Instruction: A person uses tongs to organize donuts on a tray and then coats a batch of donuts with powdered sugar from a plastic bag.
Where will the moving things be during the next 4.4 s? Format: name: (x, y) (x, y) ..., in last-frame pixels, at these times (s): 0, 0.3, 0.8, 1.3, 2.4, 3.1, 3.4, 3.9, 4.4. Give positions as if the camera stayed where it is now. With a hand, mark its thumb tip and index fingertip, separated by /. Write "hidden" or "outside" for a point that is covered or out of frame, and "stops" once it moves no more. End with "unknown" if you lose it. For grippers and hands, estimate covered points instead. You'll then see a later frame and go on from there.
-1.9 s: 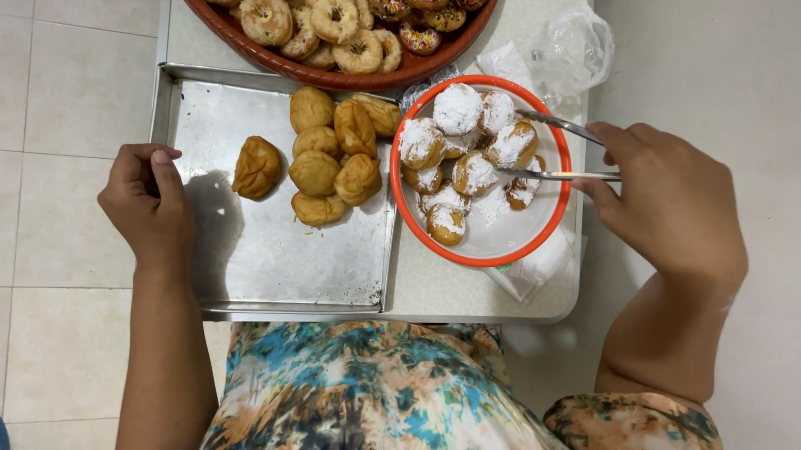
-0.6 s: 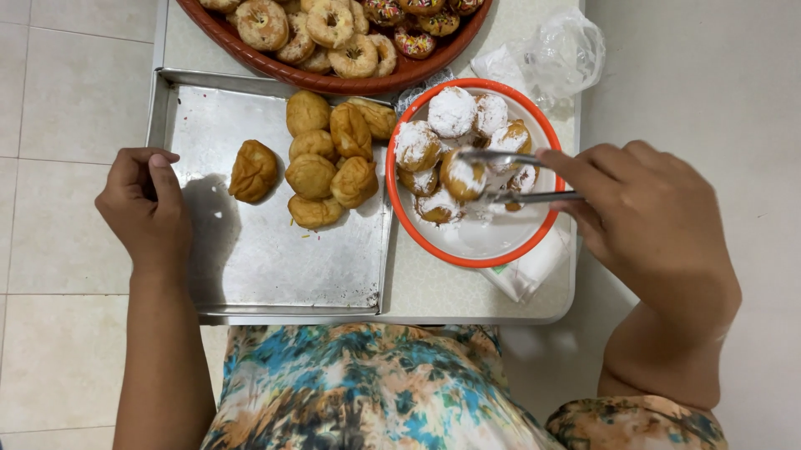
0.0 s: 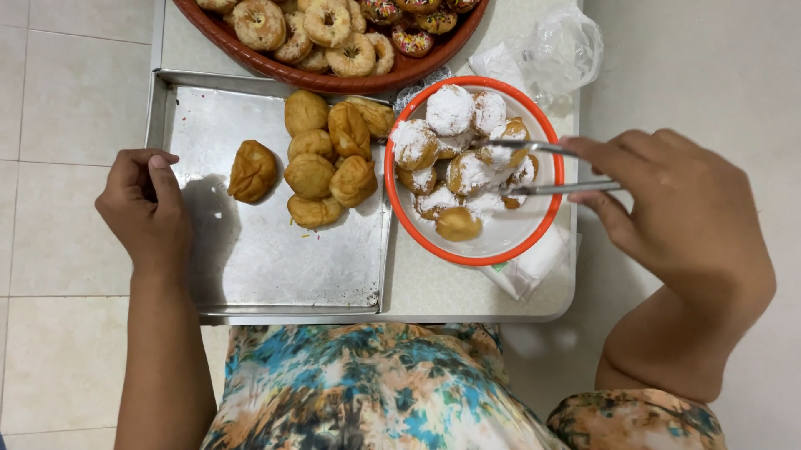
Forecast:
metal tongs: (557, 167) (523, 224) (514, 217) (581, 116) (611, 123) (516, 212) (379, 246) (343, 259) (350, 258)
golden donut with little sugar: (458, 224) (458, 224) (476, 216) (508, 105) (492, 104) stops
right hand: (589, 190)/(568, 145) (552, 243)/(530, 200) (538, 229)/(530, 199) (603, 140)/(613, 95) (629, 155)/(635, 106) (537, 234)/(530, 196) (399, 269)/(397, 225) (358, 276)/(361, 232) (382, 267)/(381, 233)

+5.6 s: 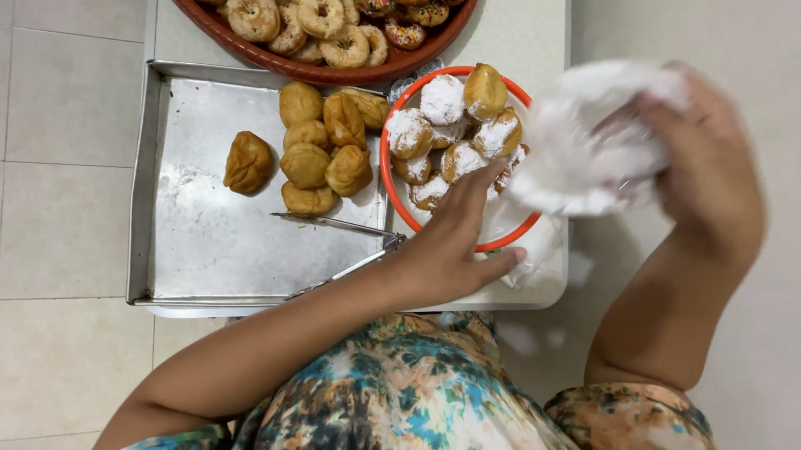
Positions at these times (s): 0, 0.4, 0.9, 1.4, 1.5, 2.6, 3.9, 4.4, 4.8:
clear plastic bag of powdered sugar: (591, 140) (496, 217) (486, 223) (494, 195) (491, 194) (495, 193) (492, 182) (502, 190) (495, 193)
left hand: (520, 254)/(501, 163) (464, 243)/(458, 221) (469, 210)/(478, 228) (480, 184)/(489, 201) (480, 184)/(487, 202) (472, 175)/(478, 154) (447, 192)/(459, 171) (454, 190)/(460, 167) (457, 188)/(464, 162)
right hand: (640, 98)/(645, 102) (534, 177)/(541, 158) (530, 223)/(516, 207) (550, 167)/(534, 165) (544, 167)/(532, 169) (562, 161)/(534, 169) (535, 154)/(521, 173) (541, 183)/(550, 177) (510, 184)/(521, 173)

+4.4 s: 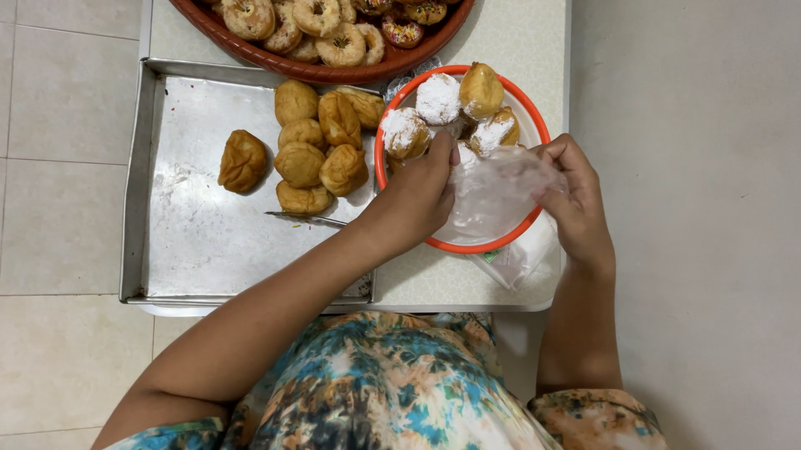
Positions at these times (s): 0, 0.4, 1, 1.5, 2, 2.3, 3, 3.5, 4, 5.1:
clear plastic bag of powdered sugar: (498, 190) (490, 193) (491, 197) (487, 194) (500, 181) (491, 181) (502, 179) (495, 174) (489, 178) (476, 195)
left hand: (449, 190)/(455, 167) (452, 188)/(459, 162) (442, 185)/(451, 163) (435, 189)/(449, 169) (454, 194)/(460, 155) (461, 189)/(457, 148) (457, 224)/(456, 154) (468, 185)/(459, 170) (453, 190)/(450, 182) (483, 201)/(467, 184)
right hand: (537, 183)/(547, 177) (505, 184)/(517, 173) (527, 169)/(519, 178) (528, 165)/(515, 177) (506, 162)/(517, 159) (493, 165)/(502, 156) (523, 148)/(529, 151) (531, 159)/(588, 103) (524, 165)/(525, 167) (508, 214)/(505, 218)

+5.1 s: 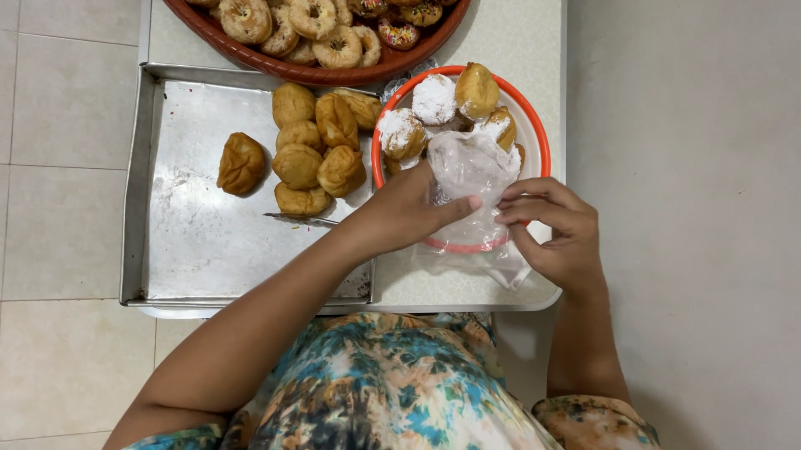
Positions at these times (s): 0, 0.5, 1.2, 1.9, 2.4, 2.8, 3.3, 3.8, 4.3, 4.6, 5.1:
clear plastic bag of powdered sugar: (472, 194) (476, 200) (475, 200) (490, 187) (497, 189) (507, 93) (511, 164) (512, 134) (473, 165) (453, 144) (441, 142)
left hand: (478, 199)/(463, 183) (471, 213)/(470, 205) (455, 197)/(448, 208) (443, 213)/(443, 211) (445, 202)/(447, 180) (457, 183)/(464, 197) (468, 226)/(471, 252) (371, 130)/(378, 163) (460, 202)/(486, 200) (434, 177)/(469, 162) (410, 151)/(388, 74)
right hand: (504, 212)/(502, 216) (512, 172)/(507, 171) (457, 174)/(459, 156) (473, 204)/(458, 154) (480, 157)/(496, 140) (663, 98)/(622, 77) (573, 67)/(552, 102) (500, 122)/(477, 154) (449, 132)/(452, 127) (447, 212)/(444, 162) (444, 134)/(433, 125)

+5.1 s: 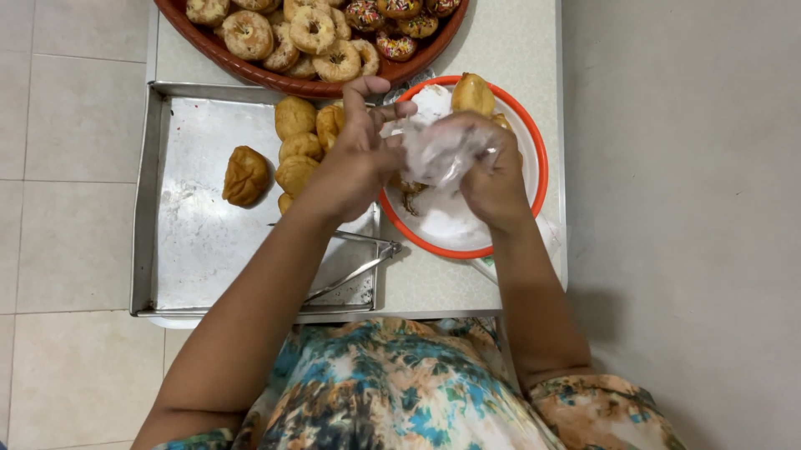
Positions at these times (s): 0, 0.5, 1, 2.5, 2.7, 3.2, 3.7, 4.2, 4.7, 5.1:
metal tongs: (354, 256) (354, 256) (354, 256) (354, 256) (354, 256) (354, 256) (323, 262) (333, 278) (508, 191) (477, 201)
clear plastic bag of powdered sugar: (438, 153) (420, 153) (415, 148) hidden hidden hidden hidden hidden hidden hidden
left hand: (408, 162)/(385, 89) (402, 149)/(395, 94) (412, 143)/(424, 111) (415, 225)/(426, 255) (413, 221)/(425, 248) (338, 209)/(355, 213) (125, 170)/(129, 167) (122, 181)/(123, 167) (134, 179)/(140, 171) (135, 179)/(139, 173)
right hand: (440, 146)/(429, 137) (413, 147)/(419, 145) (427, 133)/(422, 146) (472, 75)/(457, 81) (469, 83)/(466, 76) (545, 55)/(546, 46) (341, 300)/(329, 242) (352, 299)/(335, 247) (526, 208)/(513, 177) (509, 217)/(491, 190)

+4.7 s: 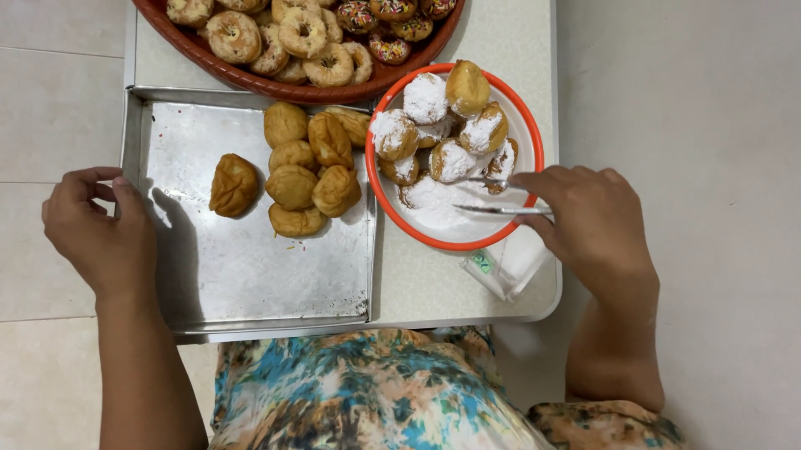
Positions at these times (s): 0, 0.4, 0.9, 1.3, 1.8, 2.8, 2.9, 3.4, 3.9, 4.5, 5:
metal tongs: (507, 198) (475, 206) (435, 205) (445, 204) (438, 208) (498, 209) (500, 210) (512, 202) (530, 190) (518, 197) (468, 216)
sugar-coated donut: (421, 194) (421, 194) (419, 200) (426, 202) (426, 207) (463, 216) (471, 216) (451, 213) (481, 202) (467, 203) (466, 221)
right hand: (525, 213)/(512, 182) (507, 222)/(488, 194) (486, 220)/(461, 182) (490, 198)/(472, 197) (490, 217)/(467, 191) (529, 218)/(502, 196) (541, 215)/(504, 195) (535, 224)/(514, 184) (541, 207)/(540, 191) (528, 214)/(521, 190) (528, 223)/(502, 218)

